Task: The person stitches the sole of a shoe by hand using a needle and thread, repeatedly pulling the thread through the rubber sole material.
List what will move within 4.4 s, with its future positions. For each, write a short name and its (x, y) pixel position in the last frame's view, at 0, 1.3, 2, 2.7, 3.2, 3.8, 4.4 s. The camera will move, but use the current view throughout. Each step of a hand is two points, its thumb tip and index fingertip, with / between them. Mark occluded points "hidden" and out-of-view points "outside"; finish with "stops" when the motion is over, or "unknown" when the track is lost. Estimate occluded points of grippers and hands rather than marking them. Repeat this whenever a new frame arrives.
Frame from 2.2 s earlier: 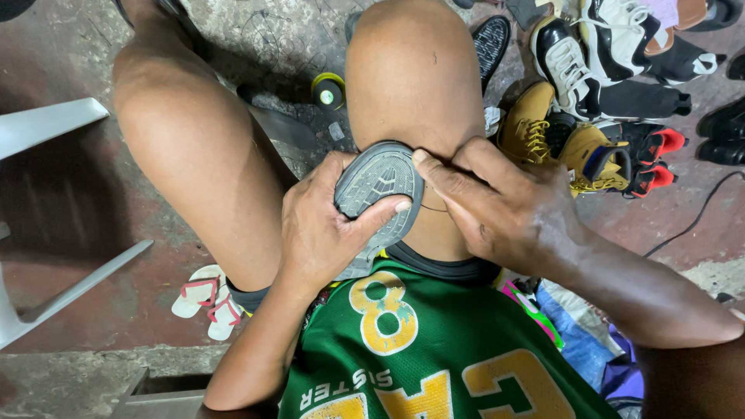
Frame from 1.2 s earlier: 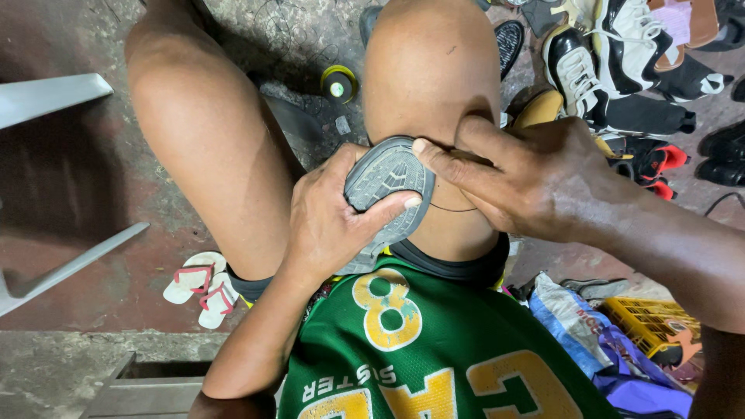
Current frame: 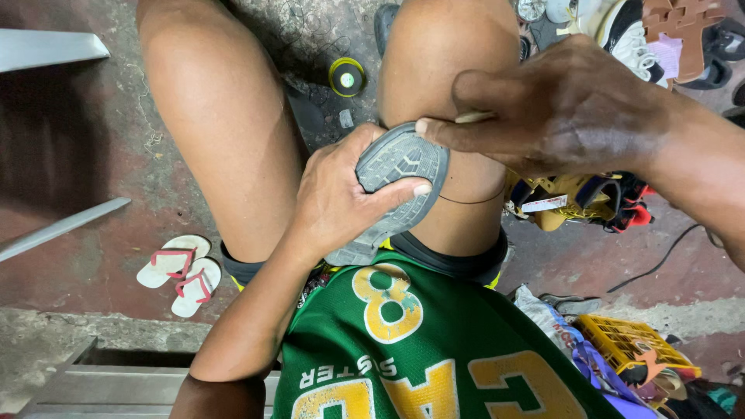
black shoe with grey rubber sole: (393, 196) (401, 201) (416, 198) (391, 188) (394, 192) (403, 191) (403, 187)
wooden-handled awl: (470, 116) (472, 155) (467, 198) (471, 191) (467, 196) hidden hidden
left hand: (425, 188)/(393, 149) (427, 165)/(402, 107) (449, 187)/(419, 82) (404, 114)/(396, 75) (419, 147)/(390, 80) (413, 127)/(390, 78) (411, 126)/(389, 79)
right hand: (479, 149)/(413, 132) (428, 170)/(457, 135) (446, 193)/(468, 172) (462, 188)/(469, 161) (457, 192)/(460, 157) (450, 204)/(455, 166) (440, 196)/(448, 163)

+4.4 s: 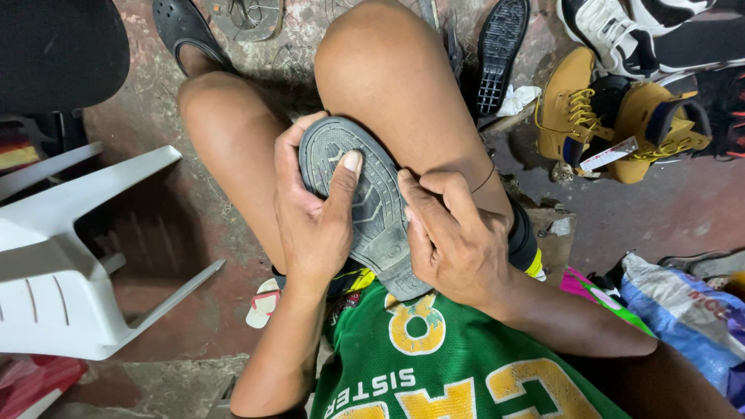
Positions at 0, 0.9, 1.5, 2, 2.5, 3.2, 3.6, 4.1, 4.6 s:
left hand: (354, 154)/(325, 120) (358, 157)/(325, 120) (347, 158)/(324, 124) (350, 159)/(327, 125) (354, 163)/(324, 129) (356, 162)/(324, 126) (359, 163)/(325, 127) (363, 168)/(329, 127) (369, 180)/(345, 133)
right hand: (411, 208)/(403, 176) (414, 195)/(405, 170) (409, 208)/(399, 177) (404, 197)/(396, 170) (401, 195)/(390, 164) (394, 187)/(380, 155) (391, 181)/(374, 150) (386, 179)/(366, 144) (417, 185)/(390, 153)

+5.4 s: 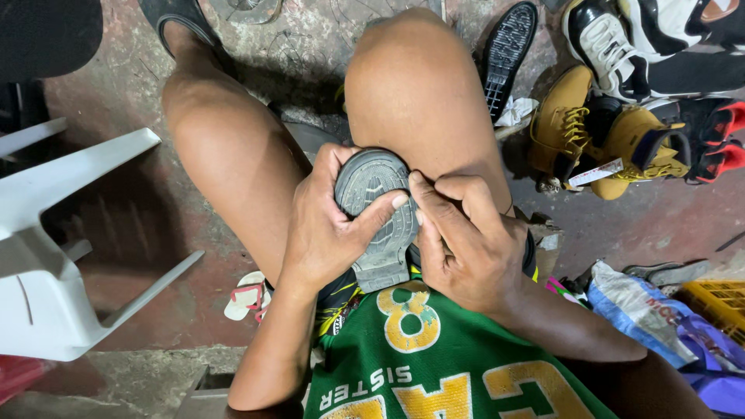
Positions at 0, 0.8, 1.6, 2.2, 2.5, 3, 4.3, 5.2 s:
black shoe with grey rubber sole: (378, 219) (379, 216) (369, 225) (367, 233) (369, 235) (372, 235) (390, 222) (385, 215)
wooden-handled awl: hidden hidden (479, 201) (472, 212) (472, 208) (481, 230) hidden hidden
left hand: (401, 195)/(368, 165) (404, 202)/(369, 169) (389, 195)/(349, 131) (269, 130)/(296, 138) (370, 199)/(352, 152) (372, 181)/(334, 138) (394, 182)/(346, 128) (394, 184)/(347, 132)
right hand: (422, 207)/(416, 177) (423, 204)/(410, 172) (463, 203)/(442, 175) (454, 211)/(440, 184) (454, 205)/(445, 179) (465, 226)/(451, 194) (437, 220)/(433, 189) (433, 205)/(426, 176)

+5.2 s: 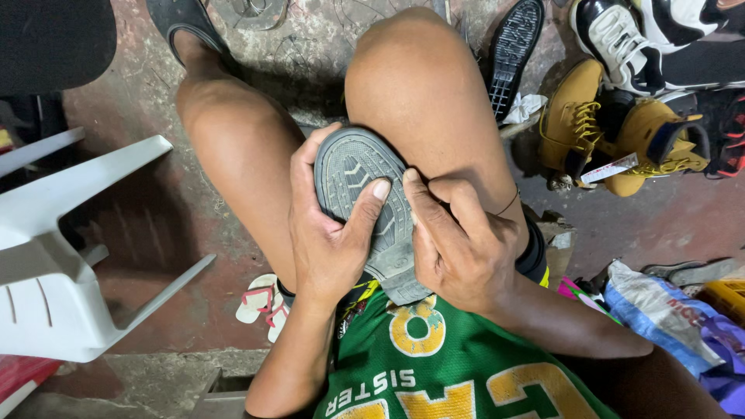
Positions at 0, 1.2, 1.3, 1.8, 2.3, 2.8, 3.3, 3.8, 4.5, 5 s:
black shoe with grey rubber sole: (375, 214) (375, 229) (374, 232) (382, 237) (381, 229) (379, 221) stops
wooden-handled awl: hidden (467, 185) (467, 214) (448, 255) hidden hidden hidden hidden hidden hidden
right hand: (422, 203)/(413, 174) (453, 185)/(441, 152) (458, 205)/(443, 170) (435, 241)/(423, 206) (429, 235)/(422, 200) (440, 240)/(428, 203) (432, 234)/(425, 196) (422, 214)/(418, 184) (420, 208)/(410, 175) (415, 205)/(406, 170)

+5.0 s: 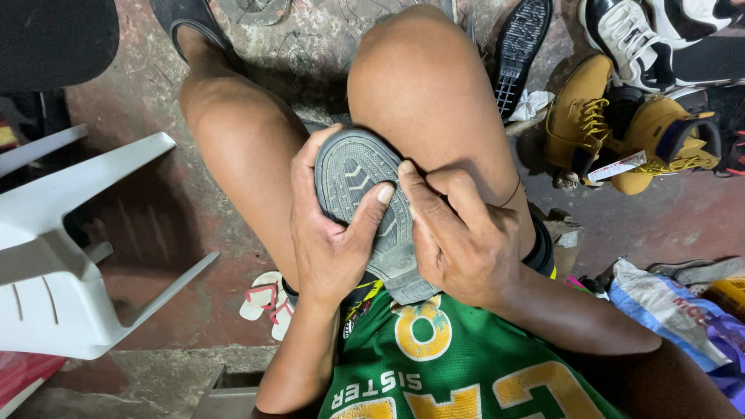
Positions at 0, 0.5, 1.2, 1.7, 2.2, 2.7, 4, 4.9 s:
wooden-handled awl: hidden hidden hidden hidden (457, 204) hidden hidden (481, 139)
left hand: (388, 186)/(333, 130) (383, 182)/(342, 126) (384, 183)/(332, 126) (383, 182)/(330, 129) (385, 189)/(348, 125) (393, 196)/(351, 136) (395, 196)/(348, 134) (388, 195)/(348, 130)
right hand: (417, 201)/(408, 166) (434, 213)/(416, 176) (413, 189)/(401, 157) (412, 188)/(392, 152) (430, 193)/(405, 158) (428, 221)/(418, 182) (423, 196)/(398, 156) (459, 146)/(442, 106)

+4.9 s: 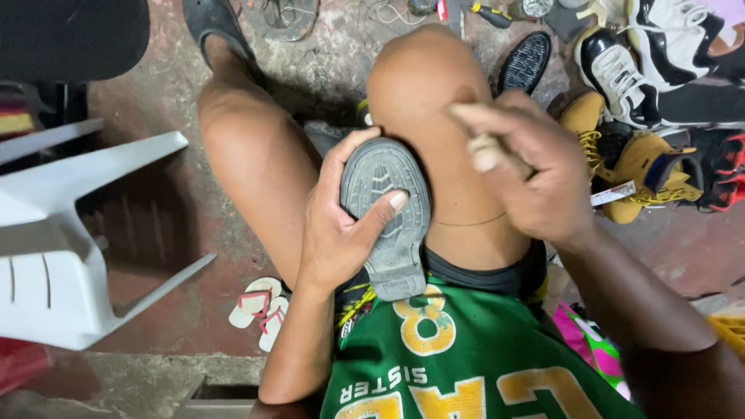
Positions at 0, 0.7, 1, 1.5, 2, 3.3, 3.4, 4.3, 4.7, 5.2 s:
black shoe with grey rubber sole: (388, 216) (357, 198) (332, 185) (337, 104) (360, 63) (392, 154) (389, 137) (359, 99) (376, 105) (352, 157)
wooden-handled awl: (495, 149) (496, 208) (475, 155) hidden hidden hidden hidden (469, 213) (518, 211) (515, 222)
left hand: (403, 197)/(370, 134) (290, 184)/(258, 143) (222, 197)/(216, 166) (182, 200)/(217, 140) (206, 184)/(245, 142) (334, 82)/(297, 17) (302, 60)/(292, 15) (257, 60)/(239, 30) (284, 90)/(238, 42) (262, 142)/(243, 99)
right hand: (473, 154)/(461, 117) (476, 219)/(479, 205) (456, 183)/(458, 157) outside outside unknown

